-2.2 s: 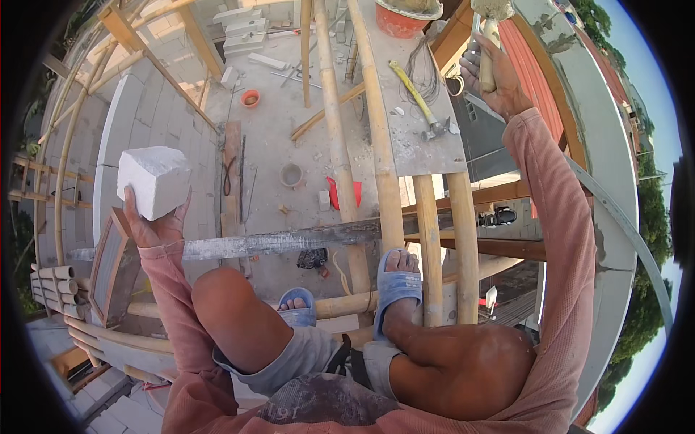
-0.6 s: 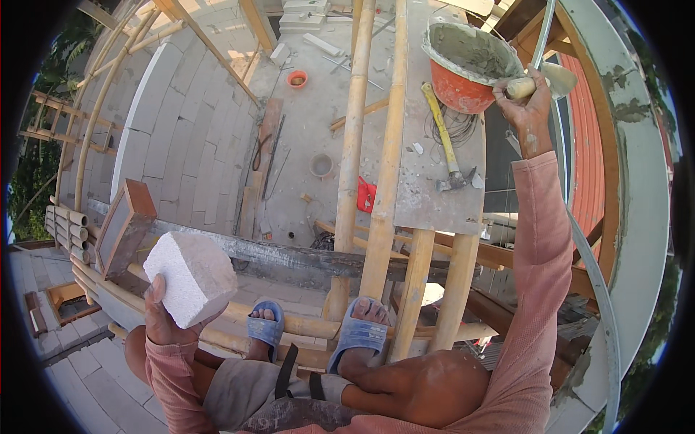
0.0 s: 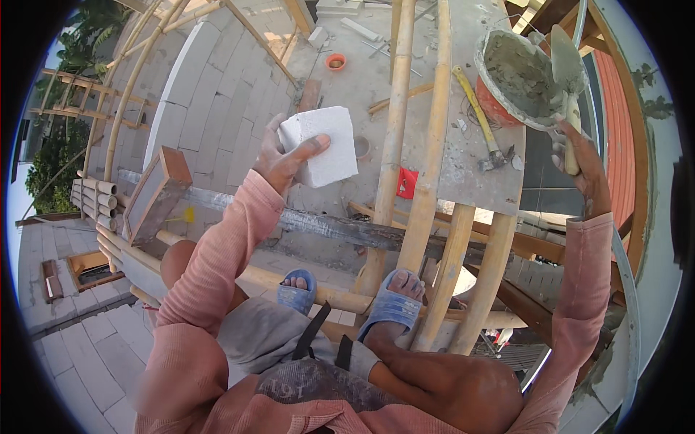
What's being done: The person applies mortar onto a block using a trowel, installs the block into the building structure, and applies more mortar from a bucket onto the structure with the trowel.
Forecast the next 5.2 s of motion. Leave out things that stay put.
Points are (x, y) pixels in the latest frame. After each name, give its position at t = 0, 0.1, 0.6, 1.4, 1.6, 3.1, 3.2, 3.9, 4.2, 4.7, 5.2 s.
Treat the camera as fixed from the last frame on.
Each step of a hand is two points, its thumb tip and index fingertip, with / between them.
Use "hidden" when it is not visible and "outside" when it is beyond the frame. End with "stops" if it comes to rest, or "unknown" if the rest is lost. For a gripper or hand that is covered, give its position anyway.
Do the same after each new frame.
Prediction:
white concrete block: (320, 145) (323, 144) (351, 149) (345, 140) (349, 133) (344, 114) (343, 111) (329, 125) (331, 132) (331, 121) (363, 120)
wooden-handled trowel: (569, 92) (562, 78) (537, 85) (523, 93) (534, 99) (540, 99) (526, 97) (441, 127) (473, 136) (552, 87) (532, 98)
left hand: (317, 138)/(286, 121) (333, 139)/(291, 118) (306, 128)/(351, 125) (284, 119)/(348, 114) (289, 114)/(347, 105) (290, 104)/(339, 96) (288, 101)/(338, 91) (277, 108)/(334, 96) (283, 111)/(338, 96) (278, 108)/(338, 94) (301, 104)/(382, 99)
right hand: (558, 116)/(558, 126) (567, 127)/(574, 133) (551, 95)/(555, 89) (548, 105)/(562, 108) (559, 108)/(573, 123) (560, 147)/(544, 141) (545, 160)/(533, 140) (460, 187)/(457, 145) (501, 185)/(492, 145) (557, 144)/(566, 112) (538, 93)/(534, 96)

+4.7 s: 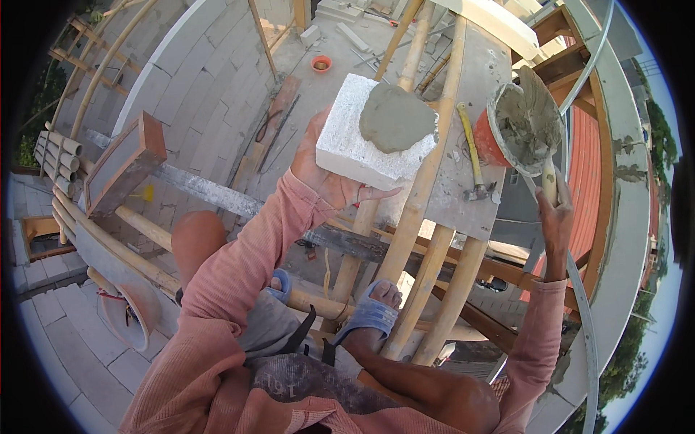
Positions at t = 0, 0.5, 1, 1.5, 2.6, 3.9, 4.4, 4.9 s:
white concrete block: (377, 132) (416, 142) (428, 175) (538, 324) outside outside outside outside
wooden-handled trowel: (543, 141) (521, 145) (516, 152) (532, 154) stops
left hand: (329, 104)/(386, 108) (367, 109)/(433, 128) (402, 169)/(418, 136) (477, 397)/(511, 241) (439, 364)/(470, 316) (422, 337)/(444, 303) stops
right hand: (543, 191)/(555, 167) (534, 146)/(528, 147) (538, 169)/(554, 162) (481, 349)/(542, 345) outside outside outside outside

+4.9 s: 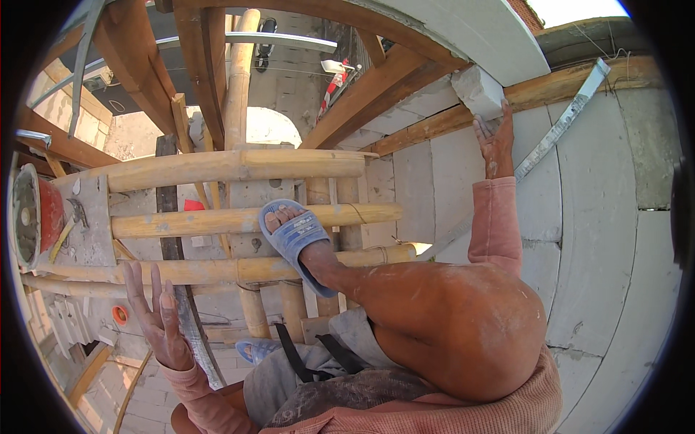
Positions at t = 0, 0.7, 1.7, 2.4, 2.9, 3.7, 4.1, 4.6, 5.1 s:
left hand: (157, 295)/(129, 265) (164, 296)/(134, 265) (179, 287)/(145, 255) (188, 281)/(153, 245) (170, 292)/(138, 259) (176, 288)/(144, 257) (184, 285)/(150, 251) (182, 298)/(144, 263) (186, 292)/(148, 258)
right hand: (506, 100)/(495, 108) (500, 88)/(489, 101) (493, 87)/(482, 92) (494, 79)/(487, 81) (494, 75)/(480, 95) (481, 93)/(481, 90) (480, 91)/(480, 88) (483, 91)/(483, 86) (486, 97)/(483, 90)

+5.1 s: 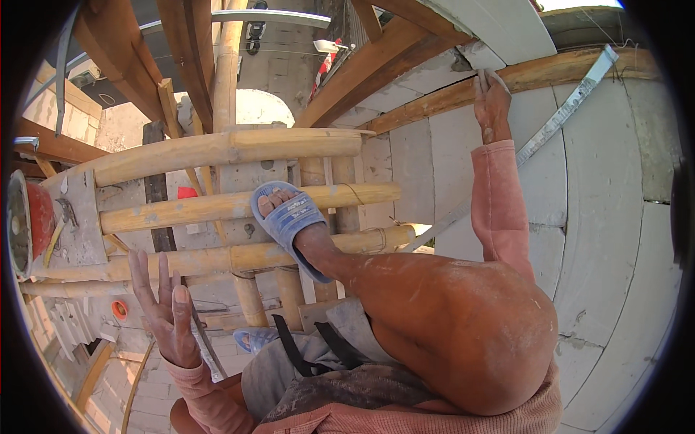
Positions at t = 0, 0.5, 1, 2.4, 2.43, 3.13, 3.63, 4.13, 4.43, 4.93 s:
yellow-handled hammer: (58, 231) (58, 231) (58, 231) (58, 231) (58, 231) (176, 206) (500, 156) (496, 130) (492, 128) (497, 124)
left hand: (175, 288)/(136, 254) (179, 284)/(139, 252) (176, 293)/(134, 261) (232, 306)/(196, 282) (233, 307)/(198, 283) (215, 372)/(170, 336) (213, 358)/(175, 321) (208, 349)/(172, 315) stops
right hand: (490, 73)/(486, 66) (496, 89)/(494, 83) (479, 67)/(477, 61) (80, 216)/(73, 218) (80, 213)/(73, 214) (254, 201)/(245, 182) (499, 178)/(503, 178) (499, 160)/(502, 161) stops

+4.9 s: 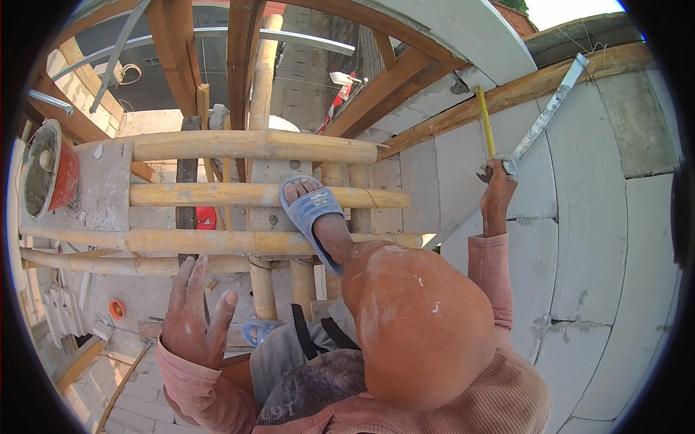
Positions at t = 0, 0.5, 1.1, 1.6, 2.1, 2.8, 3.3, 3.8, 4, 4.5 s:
yellow-handled hammer: (488, 132) (489, 131) (487, 140) (477, 150) (405, 145) (111, 202) stops
left hand: (228, 295)/(197, 261) (228, 299)/(198, 264) (232, 298)/(201, 261) (232, 300)/(201, 268) (231, 293)/(203, 267) (235, 279)/(209, 265) (238, 273)/(214, 256) (224, 255)/(198, 241) (205, 277)/(183, 266) (214, 289)/(197, 283)
right hand: (493, 164)/(494, 164) (495, 163)/(497, 162) (490, 174)/(492, 172) (481, 182)/(483, 181) (435, 186)/(440, 182) (143, 234)/(133, 225) (166, 219)/(159, 201) outside (480, 2)/(480, 11) (483, 20)/(486, 26)

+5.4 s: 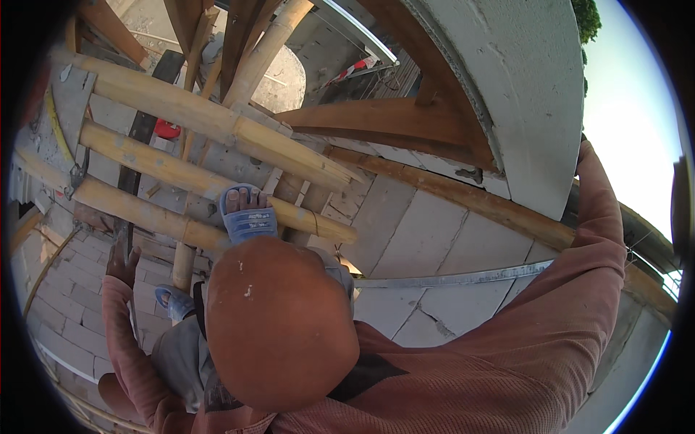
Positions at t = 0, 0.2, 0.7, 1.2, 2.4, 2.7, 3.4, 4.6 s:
wooden-handled trowel: hidden hidden hidden hidden (72, 90) (138, 90) (211, 219) (90, 176)
orange mortar bucket: hidden hidden hidden hidden hidden hidden (130, 171) (129, 188)
left hand: (135, 251)/(123, 233) (134, 254)/(116, 234) (165, 274)/(147, 246) (159, 274)/(142, 244) unknown
right hand: (558, 115)/(559, 111) (449, 144)/(442, 106) unknown

